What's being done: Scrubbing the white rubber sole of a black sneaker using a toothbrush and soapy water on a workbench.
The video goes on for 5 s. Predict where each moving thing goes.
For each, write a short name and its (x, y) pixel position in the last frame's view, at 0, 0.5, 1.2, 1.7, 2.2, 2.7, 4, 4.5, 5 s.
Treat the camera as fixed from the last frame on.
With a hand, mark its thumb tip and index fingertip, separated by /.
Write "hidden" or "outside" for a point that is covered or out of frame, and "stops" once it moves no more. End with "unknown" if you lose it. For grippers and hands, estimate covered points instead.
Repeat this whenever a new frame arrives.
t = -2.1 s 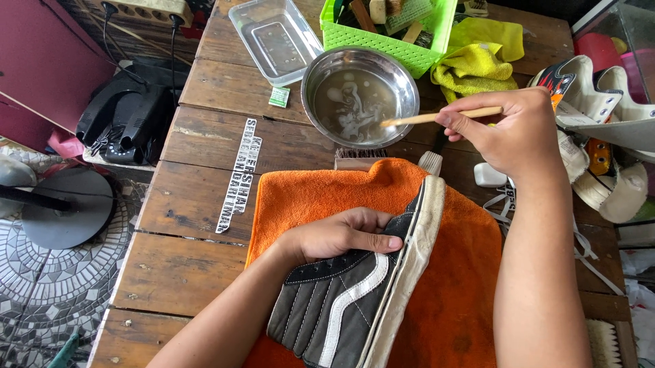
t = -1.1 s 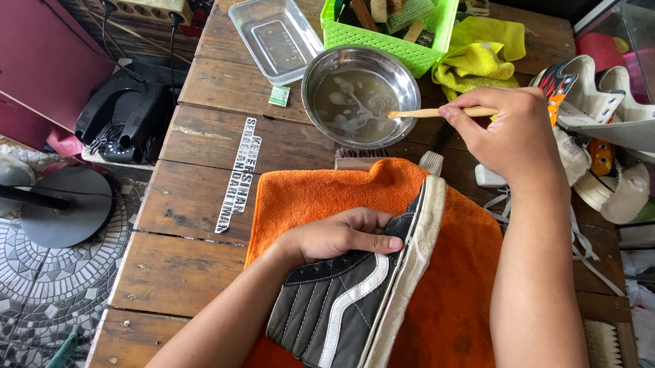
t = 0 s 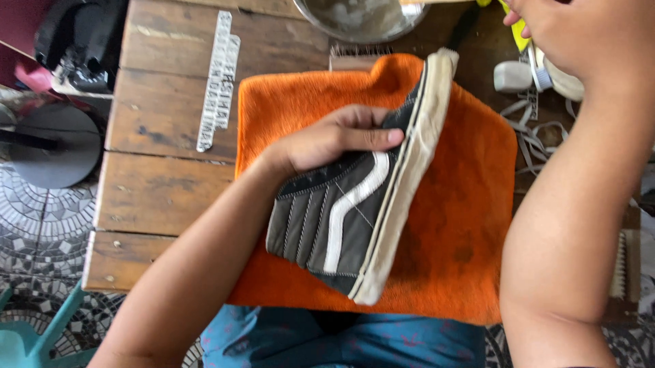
black high-top sneaker with white sole: (363, 186) (361, 194) (357, 201) stops
wooden toothbrush: (442, 1) (515, 63) (462, 298) (483, 298) (428, 328) (424, 325) (421, 326) (421, 327) (425, 322)
left hand: (399, 140)/(406, 147) (389, 181)/(417, 149) (381, 198)/(413, 136) (384, 197)/(413, 134) stops
right hand: outside/(512, 22) (530, 79)/(508, 76) (475, 309)/(472, 294) (489, 306)/(485, 288) (420, 332)/(442, 326) (412, 332)/(431, 319) (412, 329)/(434, 319) (412, 328)/(433, 319) (417, 329)/(427, 310)

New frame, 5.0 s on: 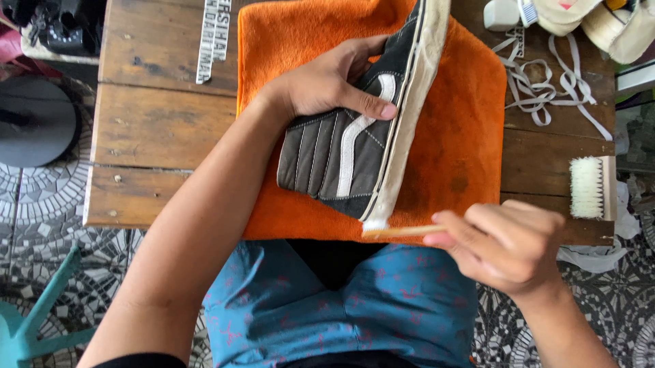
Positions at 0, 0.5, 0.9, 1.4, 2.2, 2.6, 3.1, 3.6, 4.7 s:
wooden toothbrush: (432, 229) (436, 224) (433, 227) (435, 231) (426, 233) (441, 216) (450, 202) (442, 208) (437, 209)
right hand: (424, 236)/(433, 219) (429, 235)/(440, 215) (428, 234)/(432, 215) (428, 238)/(433, 217) (421, 239)/(425, 222) (433, 228)/(443, 206) (449, 203)/(462, 195) (437, 219)/(447, 196) (437, 216)/(436, 201)

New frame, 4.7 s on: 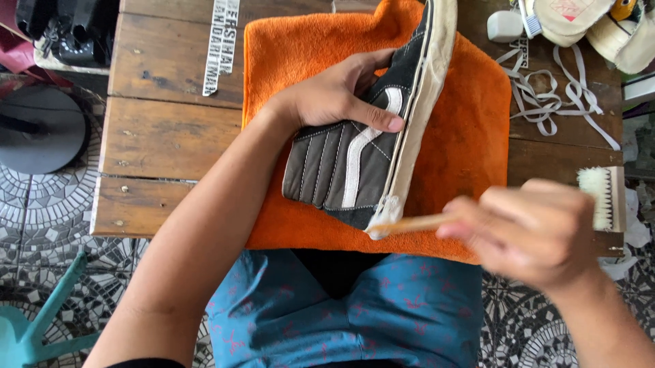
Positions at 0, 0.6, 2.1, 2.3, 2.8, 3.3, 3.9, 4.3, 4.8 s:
wooden toothbrush: (440, 220) (451, 189) (454, 179) (434, 215) (445, 187) (457, 153) (444, 179) (444, 163) (442, 171)
right hand: (440, 227)/(439, 212) (452, 198)/(454, 181) (454, 184)/(457, 167) (432, 222)/(431, 199) (445, 199)/(448, 180) (456, 159)/(460, 134) (443, 188)/(445, 171) (454, 168)/(451, 162) (444, 180)/(445, 168)

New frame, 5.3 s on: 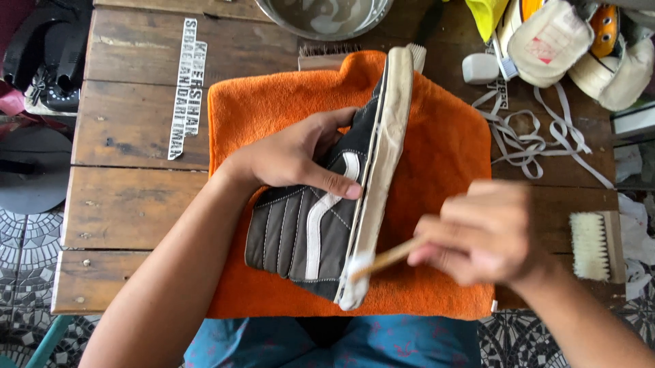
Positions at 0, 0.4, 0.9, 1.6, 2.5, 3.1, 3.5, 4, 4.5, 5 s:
black high-top sneaker with white sole: (335, 199) (331, 195) (335, 191) (337, 186) (338, 184) (335, 187) (335, 185) (333, 185) (332, 190) (331, 194)
wooden toothbrush: (411, 246) (412, 223) (438, 159) (417, 196) (413, 185) (412, 191) (428, 139) (410, 189) (430, 144) (413, 176)
left hand: (359, 194)/(391, 129) (353, 188)/(384, 131) (354, 187)/(382, 127) (355, 183)/(382, 137) (357, 182)/(390, 127) (354, 184)/(384, 131) (353, 180)/(388, 123) (351, 184)/(385, 121) stops
right hand: (409, 259)/(411, 235) (408, 231)/(417, 209) (435, 168)/(448, 153) (417, 202)/(421, 182) (417, 184)/(422, 169) (410, 198)/(415, 182) (428, 147)/(431, 132) (406, 194)/(411, 183) (427, 153)/(433, 143) (406, 182)/(415, 175)

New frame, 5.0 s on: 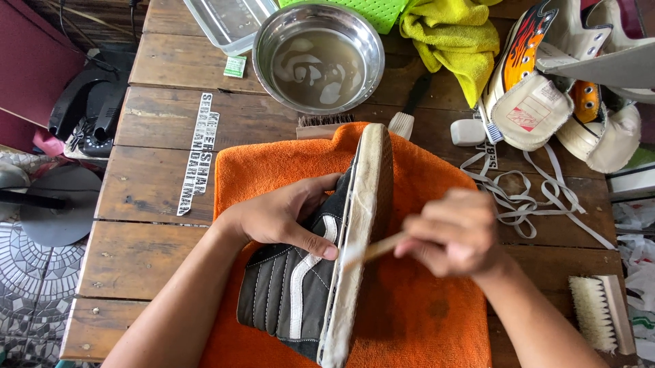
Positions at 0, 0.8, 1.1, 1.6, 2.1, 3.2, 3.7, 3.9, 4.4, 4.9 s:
wooden toothbrush: (399, 240) (399, 253) (399, 262) (408, 231) (382, 319) (394, 273) (402, 254) (410, 221) (397, 272) (409, 228)
left hand: (337, 255)/(372, 186) (333, 258)/(367, 190) (337, 256)/(373, 192) stops
right hand: (392, 248)/(402, 238) (393, 259)/(404, 245) (397, 274)/(407, 251) (405, 241)/(414, 222) (379, 332)/(391, 292) (391, 285)/(408, 258) (399, 264)/(419, 242) (411, 226)/(425, 218) (394, 284)/(411, 252) (409, 238)/(433, 223)

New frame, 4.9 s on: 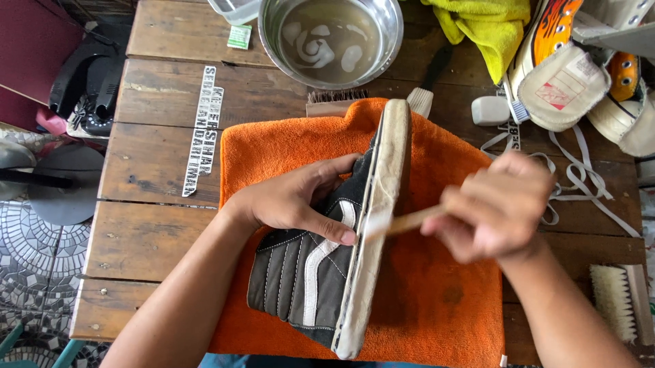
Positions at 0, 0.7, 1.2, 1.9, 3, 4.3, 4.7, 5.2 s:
wooden toothbrush: (425, 216) (428, 223) (437, 218) (429, 252) (430, 250) (424, 241) stops
left hand: (351, 241)/(387, 181) (355, 244)/(390, 185) (366, 242)/(394, 180) (368, 244)/(389, 194) (374, 248)/(400, 194) (368, 241)/(399, 182) (375, 241)/(399, 174) (373, 244)/(400, 175)
right hand: (426, 227)/(451, 211) (422, 233)/(436, 213) (439, 235)/(449, 211) (429, 279)/(438, 255) (435, 281)/(437, 254) (427, 267)/(433, 242) (423, 261)/(421, 245) (424, 266)/(421, 251)

